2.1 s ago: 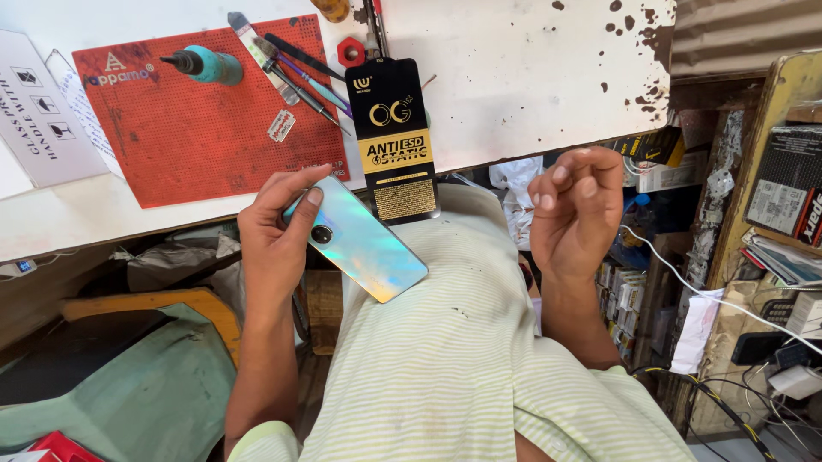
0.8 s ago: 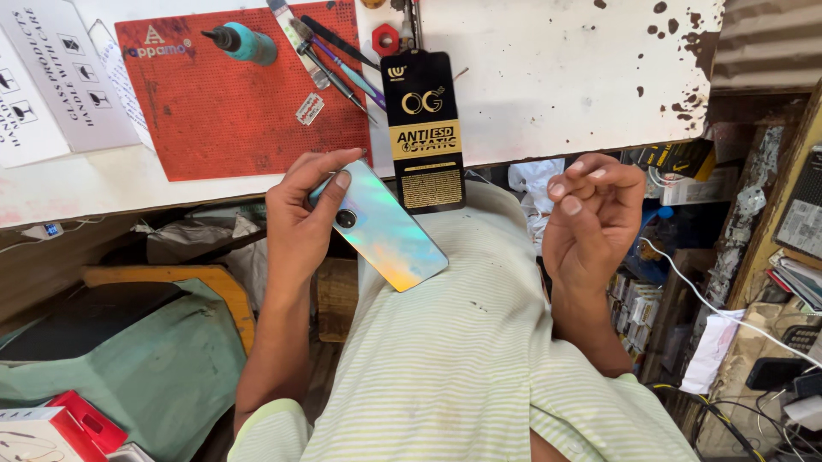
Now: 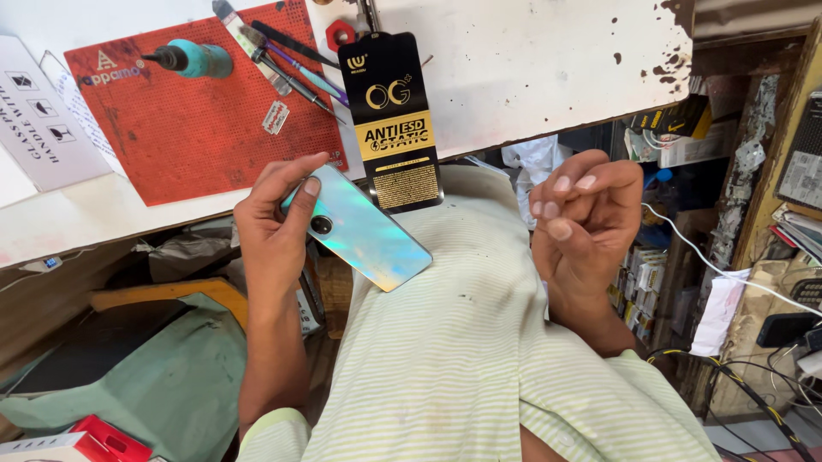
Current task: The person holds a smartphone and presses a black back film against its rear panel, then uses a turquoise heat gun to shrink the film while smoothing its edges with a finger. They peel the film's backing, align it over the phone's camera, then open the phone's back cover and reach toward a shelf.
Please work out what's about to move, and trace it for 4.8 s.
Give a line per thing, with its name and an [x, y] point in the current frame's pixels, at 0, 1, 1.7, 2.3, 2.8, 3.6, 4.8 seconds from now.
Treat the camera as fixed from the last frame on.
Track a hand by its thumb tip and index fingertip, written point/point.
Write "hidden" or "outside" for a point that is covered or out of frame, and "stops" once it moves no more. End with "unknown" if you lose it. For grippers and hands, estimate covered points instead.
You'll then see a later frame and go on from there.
light blue smartphone: [363, 228] [370, 223] [375, 225] [375, 225] [369, 226] [366, 232] [387, 258]
iridescent phone back cover: [366, 230] [372, 224] [376, 226] [377, 226] [371, 227] [367, 233] [387, 259]
black and gold screen protector card: [392, 123] [392, 123] [419, 123] [430, 156] [449, 175] [462, 190] [488, 137]
left hand: [320, 184]/[322, 156] [328, 175]/[334, 150] [349, 183]/[346, 154] [351, 184]/[350, 155] [338, 188]/[333, 158] [329, 198]/[320, 168] [341, 237]/[337, 236]
right hand: [554, 216]/[586, 195] [494, 178]/[497, 140] [437, 199]/[428, 184] [447, 211]/[438, 204] [459, 225]/[449, 217] [467, 243]/[471, 243] [472, 217]/[472, 217]

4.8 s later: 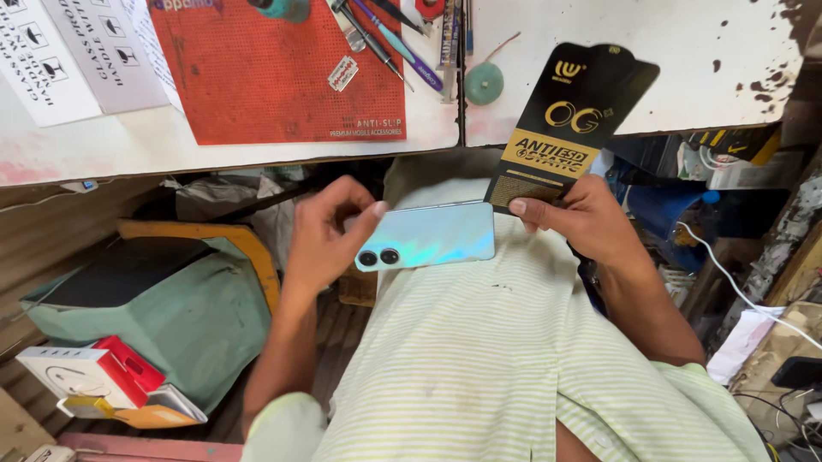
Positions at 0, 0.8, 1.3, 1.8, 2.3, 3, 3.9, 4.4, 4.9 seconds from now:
black and gold screen protector card: [569, 131] [582, 168] [598, 170] [555, 149] [596, 197] [576, 195] [578, 188] [581, 213] [545, 221]
left hand: [384, 208]/[379, 205] [461, 229]/[456, 202] [462, 227]/[456, 205] [459, 225]/[453, 205] [454, 241]/[463, 229] [452, 242]/[463, 229] [444, 243]/[463, 235] [438, 246]/[462, 237] [439, 243]/[461, 230]
right hand: [520, 209]/[518, 209] [508, 226]/[508, 214] [516, 228]/[516, 223] [511, 226]/[509, 208] [516, 240]/[520, 217] [507, 243]/[510, 229] [499, 257]/[508, 240] [499, 259]/[504, 240] [493, 260]/[496, 240]

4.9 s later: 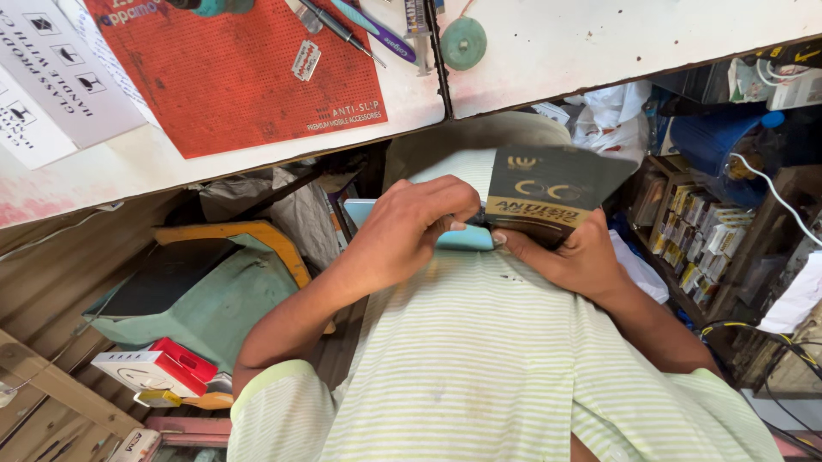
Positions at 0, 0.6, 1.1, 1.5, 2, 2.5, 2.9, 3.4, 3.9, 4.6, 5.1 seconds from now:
light blue smartphone: [424, 226] [457, 165] [465, 166] [466, 169] [468, 177] [461, 171] [455, 177] [455, 162] [457, 164] [493, 161] [517, 171]
iridescent phone back cover: [430, 231] [457, 167] [463, 167] [465, 172] [467, 180] [459, 175] [452, 184] [447, 183] [444, 193] [461, 192] [496, 209]
black and gold screen protector card: [550, 195] [585, 46] outside outside [527, 15] [590, 11] [581, 54] [566, 96] [593, 5] outside outside
left hand: [438, 229]/[458, 215] [458, 143]/[440, 131] [461, 126]/[432, 103] [489, 142]/[475, 97] [484, 126]/[476, 106] [469, 124]/[459, 109] [484, 135]/[443, 127] [443, 137]/[439, 125] [437, 171]/[445, 138] [472, 172]/[471, 147] [537, 199]/[504, 170]
right hand: [502, 238]/[504, 215] [534, 143]/[533, 127] [518, 89]/[510, 78] [515, 92]/[506, 78] [514, 104]/[507, 89] [507, 105]/[506, 95] [494, 135]/[495, 130] [488, 167]/[490, 157] [531, 88]/[544, 77] [528, 138]/[483, 101] [566, 164]/[513, 126]

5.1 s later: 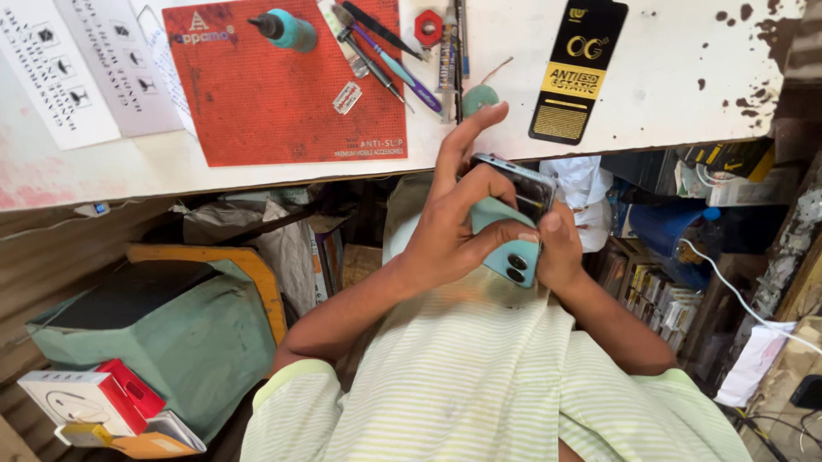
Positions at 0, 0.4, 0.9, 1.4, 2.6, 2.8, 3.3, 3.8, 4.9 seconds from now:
light blue smartphone: [516, 212] [523, 207] [529, 214] [529, 214] [460, 162] [447, 164] [431, 193] [461, 246] [483, 184]
iridescent phone back cover: [501, 237] [512, 248] [504, 272] [521, 268] [455, 193] [444, 198] [424, 217] [453, 309] [477, 209]
black and gold screen protector card: [578, 72] [578, 72] [578, 72] [578, 72] [586, 95] [600, 101] [617, 133] [685, 263] [608, 179]
left hand: [537, 231]/[511, 203] [521, 243]/[506, 225] [493, 282]/[505, 271] [511, 280]/[521, 260] [460, 228]/[457, 189] [450, 218]/[445, 188] [429, 217]/[421, 207] [462, 261]/[471, 234] [476, 232]/[481, 199]
right hand: [557, 212]/[510, 179] [568, 201]/[513, 180] [595, 208]/[496, 169] [600, 196]/[497, 167] [550, 132]/[627, 101] [566, 140]/[624, 109] [580, 167]/[629, 137] [610, 246]/[621, 233] [533, 237]/[535, 221]

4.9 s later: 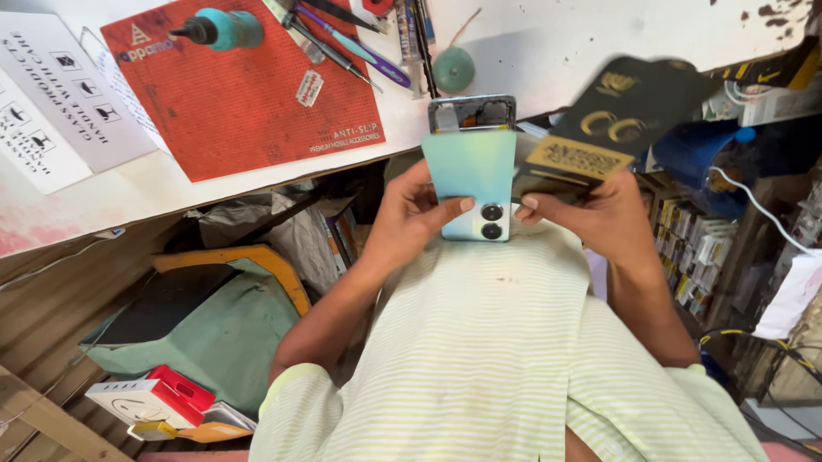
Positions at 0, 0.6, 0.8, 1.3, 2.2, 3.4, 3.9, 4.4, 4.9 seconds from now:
light blue smartphone: [473, 154] [483, 154] [481, 152] [467, 149] [413, 101] [327, 121] [369, 170] [332, 130] [309, 199]
iridescent phone back cover: [470, 182] [480, 191] [476, 188] [463, 179] [414, 108] [345, 134] [412, 232] [354, 162] [326, 204]
black and gold screen protector card: [604, 135] [600, 148] [596, 158] [577, 172] [603, 115] outside outside stops
left hand: [472, 206]/[473, 171] [474, 210]/[477, 171] [472, 206]/[474, 172] [465, 200]/[464, 163] [435, 136]/[416, 111] [371, 153]/[350, 139] [366, 199]/[361, 184] [318, 199]/[284, 137] [329, 218]/[284, 97]
right hand: [532, 203]/[533, 186] [524, 214]/[524, 201] [519, 222]/[522, 210] [512, 234]/[515, 227] [503, 163]/[502, 161] [534, 65]/[572, 7] [359, 114]/[331, 79] [321, 104]/[321, 16] [305, 189]/[284, 119]

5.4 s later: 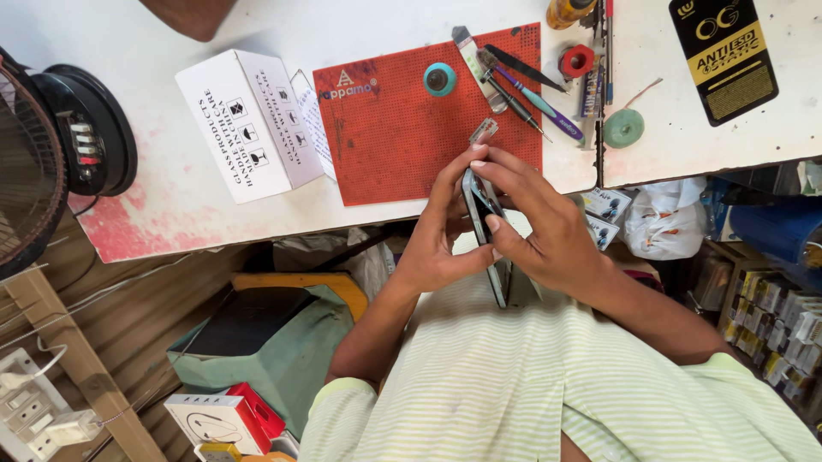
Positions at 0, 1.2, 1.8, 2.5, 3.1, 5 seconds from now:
light blue smartphone: [484, 237] [487, 230] [480, 228] [480, 234] [404, 242] [563, 100]
iridescent phone back cover: [503, 244] [524, 234] [526, 215] [544, 207] [472, 177] hidden
left hand: [499, 253]/[476, 149] [500, 243]/[482, 140] [492, 238]/[471, 142] [478, 216]/[468, 158] [347, 212]/[389, 155] [601, 55]/[616, 100]
right hand: [492, 217]/[484, 165] [511, 199]/[489, 156] [537, 187]/[519, 131] [556, 168]/[554, 119] [454, 144]/[455, 105] outside

